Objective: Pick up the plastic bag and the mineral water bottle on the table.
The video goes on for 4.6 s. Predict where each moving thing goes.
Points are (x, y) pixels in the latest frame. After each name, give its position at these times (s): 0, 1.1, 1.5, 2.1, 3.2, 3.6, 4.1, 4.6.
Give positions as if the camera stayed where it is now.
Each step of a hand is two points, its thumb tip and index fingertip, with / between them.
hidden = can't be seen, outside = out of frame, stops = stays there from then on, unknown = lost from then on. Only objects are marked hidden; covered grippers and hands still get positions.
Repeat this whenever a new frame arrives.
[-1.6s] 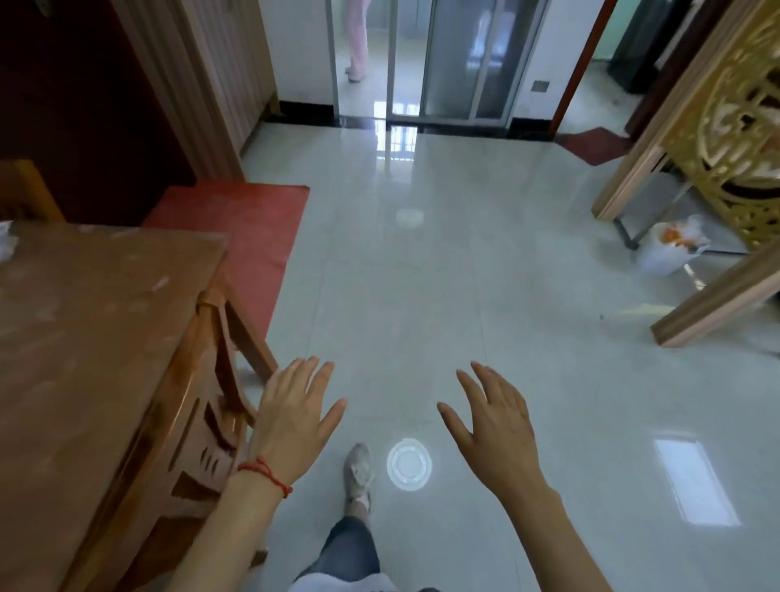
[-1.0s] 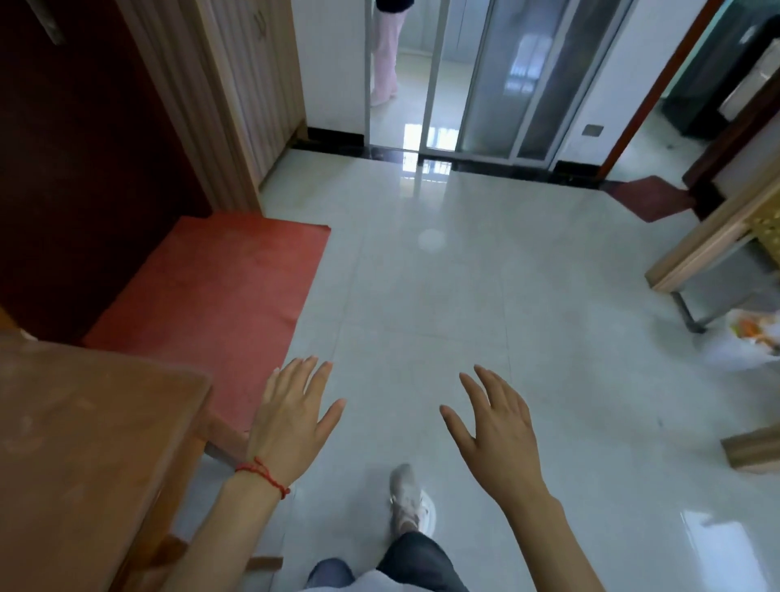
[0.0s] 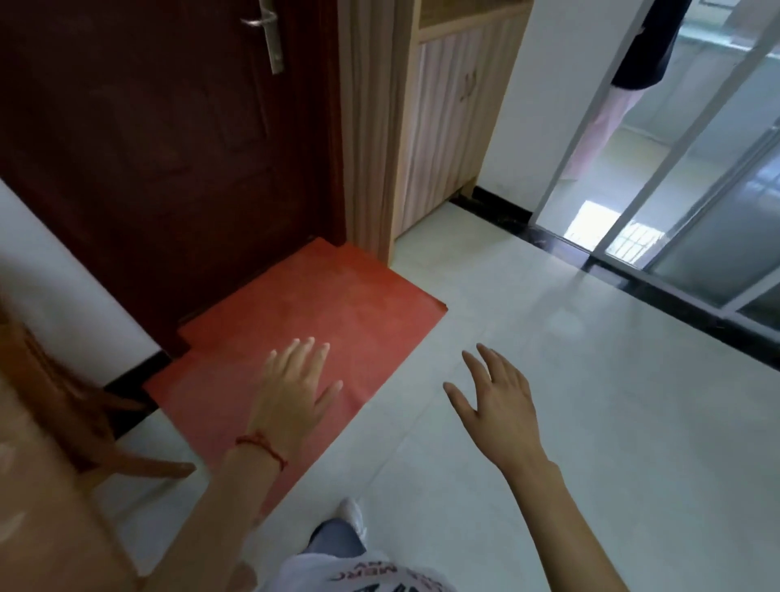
left hand: (340, 366)/(319, 367) (238, 273)/(205, 286) (189, 248)/(164, 281) outside outside outside outside outside
right hand: (449, 382)/(466, 364) (298, 220)/(288, 214) (252, 212)/(243, 210) (69, 196)/(55, 181) outside outside outside outside

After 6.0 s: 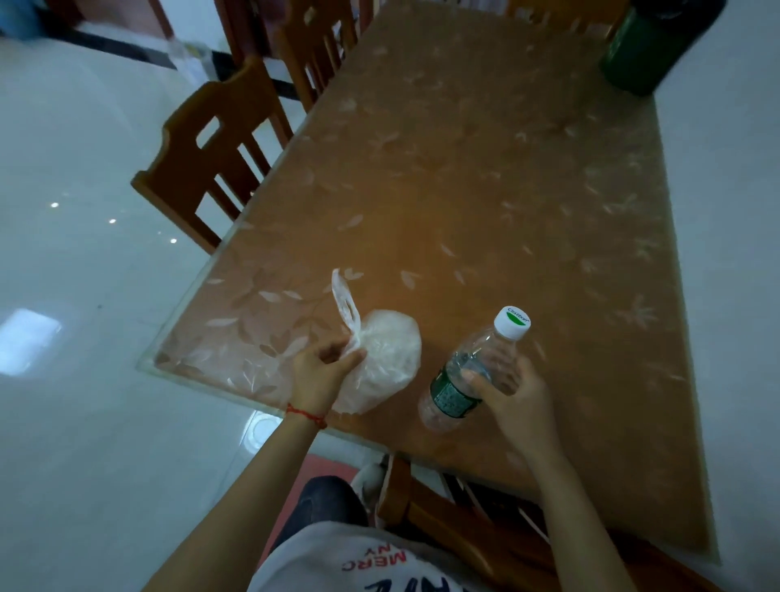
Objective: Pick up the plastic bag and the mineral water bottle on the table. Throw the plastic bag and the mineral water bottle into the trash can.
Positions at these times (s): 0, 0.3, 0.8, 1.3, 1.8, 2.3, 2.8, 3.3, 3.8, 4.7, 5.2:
knotted white plastic bag: (381, 358) (326, 384) (174, 481) outside outside outside outside outside outside (53, 12) outside
clear water bottle with green label: (472, 372) (423, 370) (245, 420) (12, 516) outside outside outside outside outside (86, 4) outside
left hand: (363, 349)/(352, 335) (299, 391)/(285, 379) (114, 518)/(102, 509) outside outside outside outside outside outside outside outside
right hand: (460, 372)/(483, 342) (411, 378)/(427, 337) (218, 452)/(228, 398) outside outside outside outside outside outside outside outside

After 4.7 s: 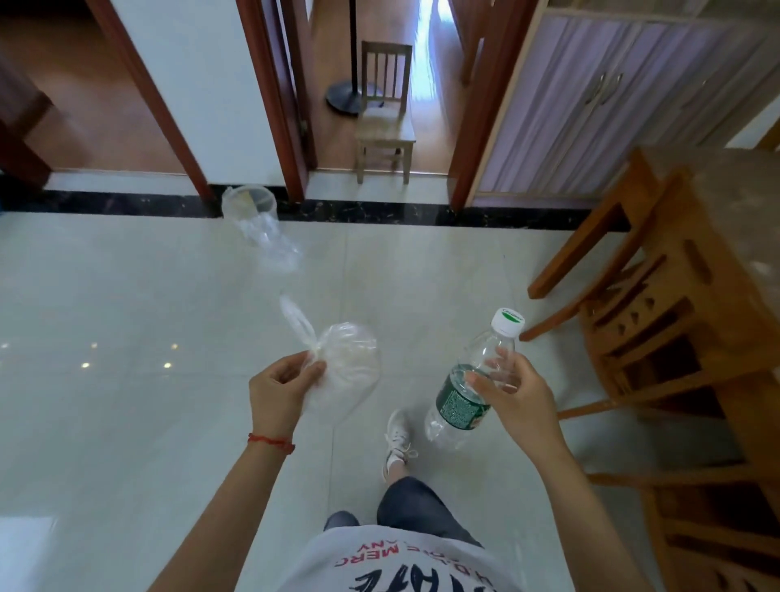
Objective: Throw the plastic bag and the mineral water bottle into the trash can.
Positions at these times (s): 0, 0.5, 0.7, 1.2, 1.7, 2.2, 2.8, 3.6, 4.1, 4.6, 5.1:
knotted white plastic bag: (344, 367) (402, 196) (411, 159) (438, 85) (501, 55) (569, 39) (632, 33) (750, 31) outside outside outside
clear water bottle with green label: (473, 381) (490, 220) (487, 188) (495, 117) (548, 82) (599, 67) (657, 56) (778, 51) outside outside outside
left hand: (324, 362)/(316, 351) (387, 190)/(383, 184) (397, 155)/(394, 149) (429, 79)/(427, 75) (494, 46)/(493, 45) (563, 34)/(564, 31) (632, 25)/(633, 24) (751, 20)/(752, 21) outside outside outside
right hand: (467, 372)/(488, 348) (488, 198)/(502, 195) (484, 166)/(498, 168) (494, 96)/(509, 102) (548, 63)/(561, 69) (602, 51)/(614, 57) (663, 42)/(674, 50) outside outside outside outside

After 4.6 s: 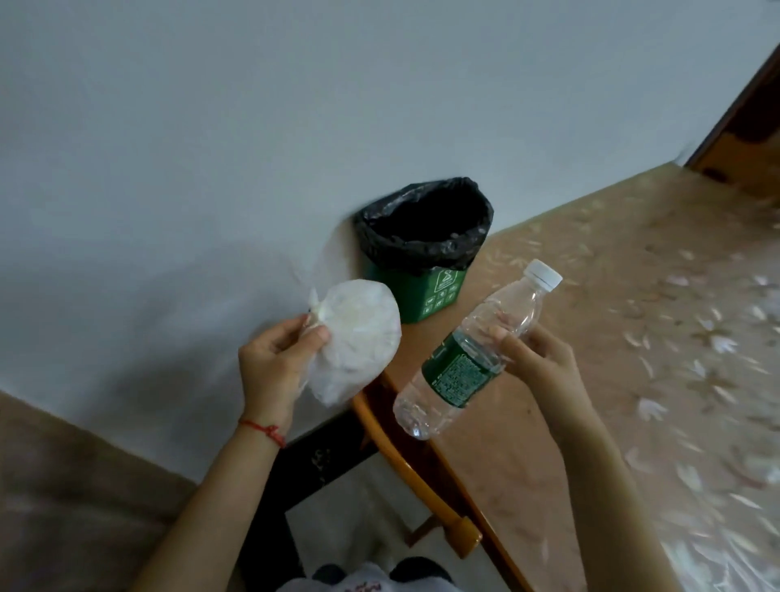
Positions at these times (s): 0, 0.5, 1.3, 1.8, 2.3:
knotted white plastic bag: (353, 337) (380, 280) (352, 244) (377, 205) (429, 210)
clear water bottle with green label: (474, 352) (478, 280) (439, 185) (436, 203) hidden
left hand: (325, 328)/(315, 307) (360, 269)/(358, 256) (337, 233)/(337, 220) (363, 194)/(362, 177) (422, 194)/(415, 185)
right hand: (492, 330)/(486, 319) (491, 259)/(491, 257) (445, 158)/(451, 178) (469, 190)/(498, 198) (500, 252)/(519, 255)

